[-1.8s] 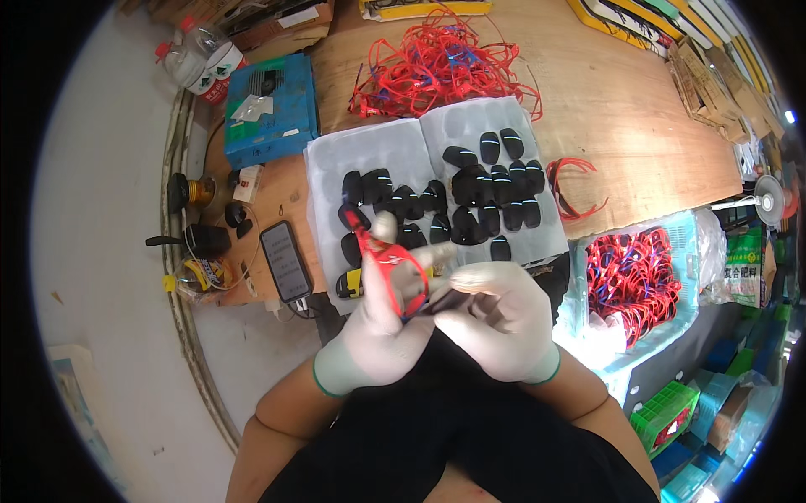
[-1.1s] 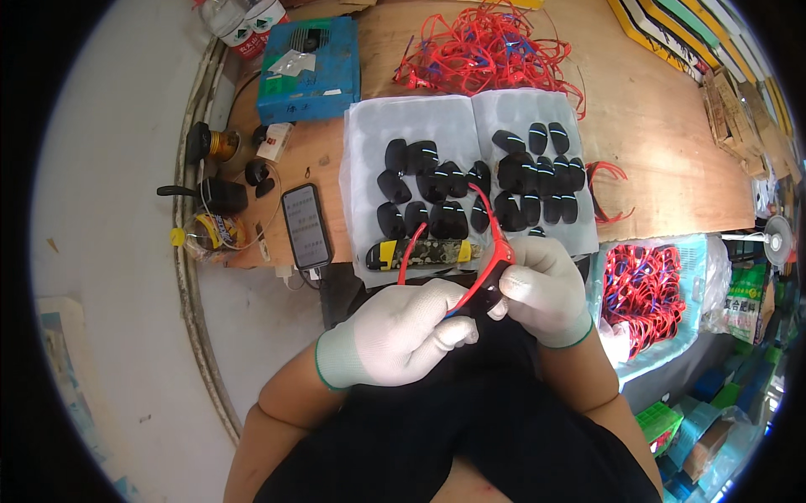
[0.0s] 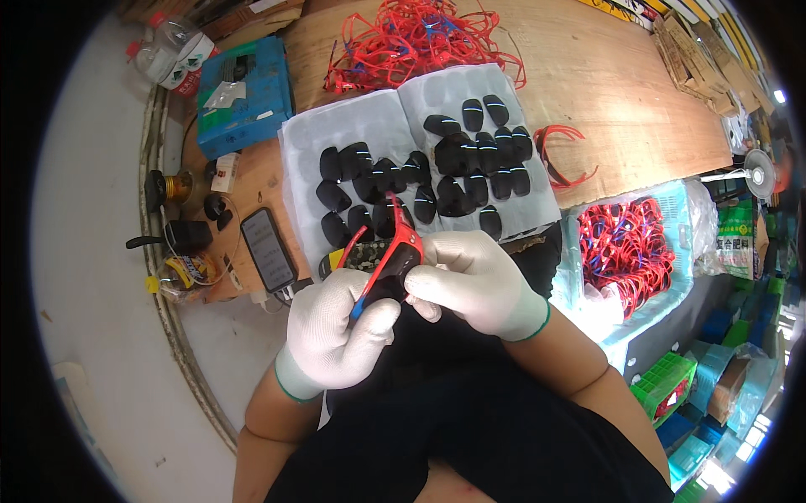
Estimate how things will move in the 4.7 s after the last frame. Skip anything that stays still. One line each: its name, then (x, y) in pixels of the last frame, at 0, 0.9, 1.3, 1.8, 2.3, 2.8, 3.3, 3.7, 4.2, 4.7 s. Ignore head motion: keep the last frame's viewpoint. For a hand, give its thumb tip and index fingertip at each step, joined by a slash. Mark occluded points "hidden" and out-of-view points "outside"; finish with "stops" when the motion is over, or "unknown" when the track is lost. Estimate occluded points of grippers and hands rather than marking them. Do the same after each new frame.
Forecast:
red and blue sunglasses frame: (373, 287) (443, 313) (448, 237) (425, 271) (416, 296) (450, 281) (430, 284) (430, 268) (424, 252) (404, 295)
dark sunglass lens: (394, 272) (450, 309) (451, 280) hidden hidden hidden hidden hidden hidden hidden
dark sunglass lens: (330, 163) (330, 163) (328, 163) (392, 275) (395, 295) (426, 283) (406, 293) (401, 265) (393, 242) (380, 285)
left hand: (392, 308)/(387, 293) (417, 341)/(435, 313) (332, 175)/(321, 145) (375, 256)/(358, 233) (366, 287)/(387, 277) (402, 282)/(397, 275) (379, 299)/(373, 277) (382, 270)/(398, 261) (399, 272)/(406, 263) (388, 307)/(397, 301)
right hand: (404, 279)/(417, 297) (457, 327)/(443, 281) (464, 304)/(437, 240) (426, 300)/(416, 261) (428, 316)/(418, 317) (445, 305)/(446, 306) (426, 309)/(422, 299) (428, 293)/(417, 280) (416, 274)/(414, 270) (401, 317)/(404, 314)

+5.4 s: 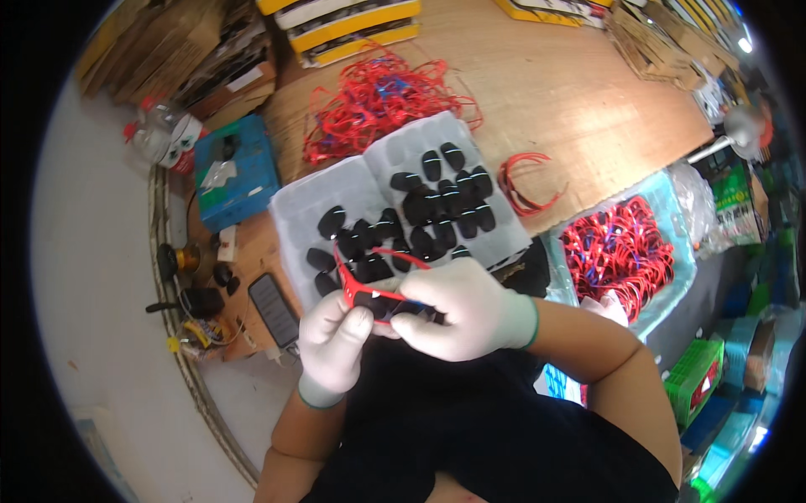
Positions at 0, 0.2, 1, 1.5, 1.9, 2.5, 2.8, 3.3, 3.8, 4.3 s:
red and blue sunglasses frame: (403, 302) (406, 307) (505, 177) (510, 191) (517, 200) (513, 193) (515, 202) (526, 202) stops
red and blue sunglasses frame: hidden hidden hidden hidden hidden hidden hidden hidden (335, 129) (297, 85)
left hand: (360, 309)/(383, 289) (376, 315)/(386, 305) (446, 248)/(459, 239) (418, 275)/(432, 266) (404, 301)/(414, 289) (401, 294)/(413, 286) (415, 297)/(428, 286) (397, 278)/(411, 270) (335, 116)/(326, 130) (300, 91)/(281, 73)
right hand: (399, 325)/(404, 306) (406, 327)/(430, 319) (505, 189)/(508, 195) (510, 208)/(510, 191) (518, 216)/(516, 201) (512, 209)/(519, 177) (521, 223)/(517, 188) (541, 223)/(528, 182) (547, 210)/(551, 183) (451, 173)/(446, 153)

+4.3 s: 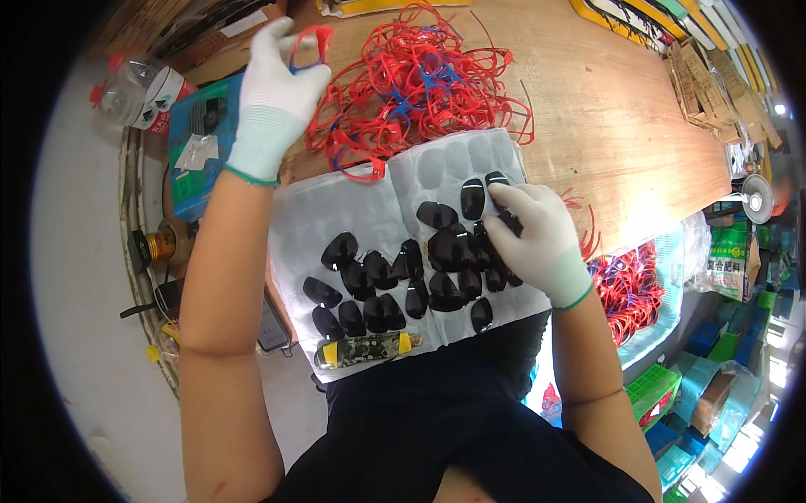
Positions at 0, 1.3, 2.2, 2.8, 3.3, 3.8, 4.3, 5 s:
red and blue sunglasses frame: (310, 50) (312, 394) (290, 384) (391, 386) (361, 393) (354, 388) (426, 420) (419, 416)
dark sunglass lens: hidden hidden (515, 278) (413, 384) (381, 382) (379, 379) (445, 413) (441, 415)
left hand: (314, 61)/(290, 30) (337, 414)/(317, 360) (306, 401)/(297, 375) (402, 405)/(399, 389) (373, 408)/(373, 392) (373, 400)/(368, 387) (435, 442)/(440, 425) (427, 438)/(428, 425)
right hand: (495, 217)/(495, 191) (457, 245)/(466, 217) (504, 289)/(494, 279) (461, 354)/(457, 342) (442, 255)/(437, 234) (452, 282)/(454, 250) (455, 412)/(440, 409) (454, 410)/(444, 418)

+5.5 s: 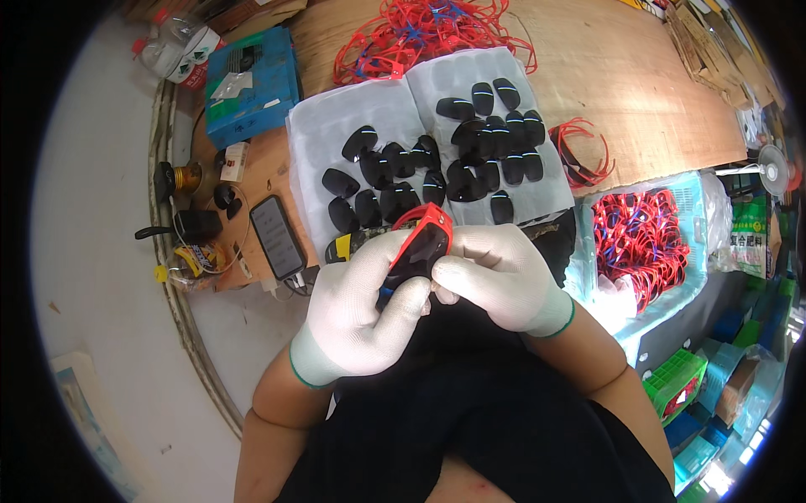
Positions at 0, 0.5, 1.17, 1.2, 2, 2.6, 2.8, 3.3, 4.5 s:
red and blue sunglasses frame: (394, 270) (419, 262) (529, 224) (529, 222) (544, 210) (602, 175) (622, 199) (559, 227) (500, 264)
dark sunglass lens: (419, 254) (436, 255) (550, 251) (550, 249) (562, 240) (597, 210) (597, 228) (555, 252) hidden
dark sunglass lens: hidden hidden hidden hidden hidden (329, 158) (325, 161) (412, 229) (483, 264)
left hand: (424, 282)/(426, 238) (431, 282)/(436, 236) (420, 159)/(393, 150) (421, 160)/(394, 149) (381, 148)/(364, 139) (334, 167)/(336, 179) (329, 165)/(328, 171) (396, 239)/(389, 215) (461, 247)/(459, 253)
right hand: (435, 269)/(430, 282) (447, 270)/(458, 276) (557, 277)/(570, 270) (557, 275)/(570, 270) (572, 267)/(566, 253) (584, 245)/(580, 178) (567, 249)/(585, 171) (542, 265)/(535, 203) (496, 287)/(479, 275)

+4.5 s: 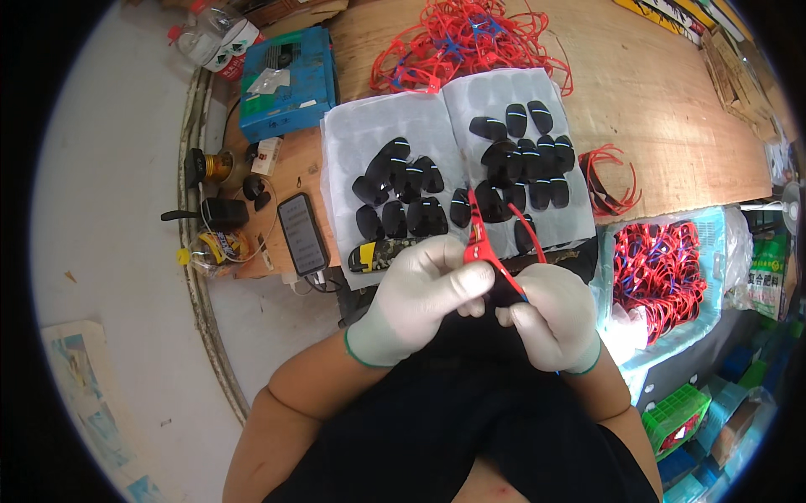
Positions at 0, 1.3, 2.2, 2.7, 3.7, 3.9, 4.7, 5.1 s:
red and blue sunglasses frame: (516, 289) (493, 321) (495, 336) (595, 176) hidden hidden (607, 188) (607, 188)
dark sunglass lens: (500, 288) (466, 304) (465, 310) hidden hidden hidden hidden hidden
red and blue sunglasses frame: hidden hidden hidden hidden (398, 59) (391, 39) (383, 216) (461, 266)
dark sunglass lens: (540, 117) (540, 117) (540, 117) (540, 117) (541, 116) (549, 123) (478, 246) (500, 264)
left hand: (481, 270)/(478, 274) (468, 334)/(470, 318) (457, 315)/(465, 292) (418, 213)/(435, 210) (373, 41)/(372, 49) (369, 27)/(366, 31) (401, 244)/(399, 123) (471, 295)/(468, 258)
right hand: (509, 311)/(495, 298) (479, 335)/(493, 338) (499, 365)/(474, 323) (589, 187)/(607, 178) (541, 130)/(552, 125) (551, 139)/(558, 133) (481, 252)/(469, 240) (499, 274)/(506, 238)

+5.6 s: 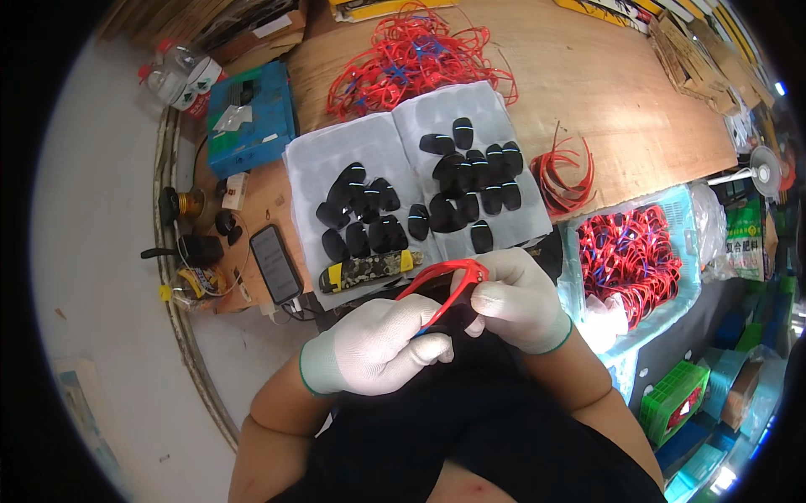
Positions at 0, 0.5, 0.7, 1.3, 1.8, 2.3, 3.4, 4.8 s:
red and blue sunglasses frame: (431, 319) (444, 321) (441, 316) (436, 300) (420, 293) (432, 292) (463, 215) (455, 294)
dark sunglass lens: (456, 314) (454, 314) (449, 310) (451, 295) (436, 286) (436, 290) (467, 270) hidden
dark sunglass lens: (330, 215) (330, 215) (330, 215) (330, 215) (330, 215) (330, 215) (329, 212) (430, 296)
left hand: (453, 348)/(445, 331) (450, 348)/(449, 332) (442, 340)/(442, 324) (437, 324)/(441, 307) (422, 314)/(445, 277) (447, 327)/(449, 262) (340, 203)/(313, 190) (394, 289)/(425, 274)
right hand: (472, 297)/(444, 306) (485, 302)/(439, 300) (471, 295)/(450, 306) (461, 306)/(449, 298) (462, 290)/(457, 300) (456, 310)/(448, 304) (494, 298)/(464, 266) (453, 314)/(439, 324)

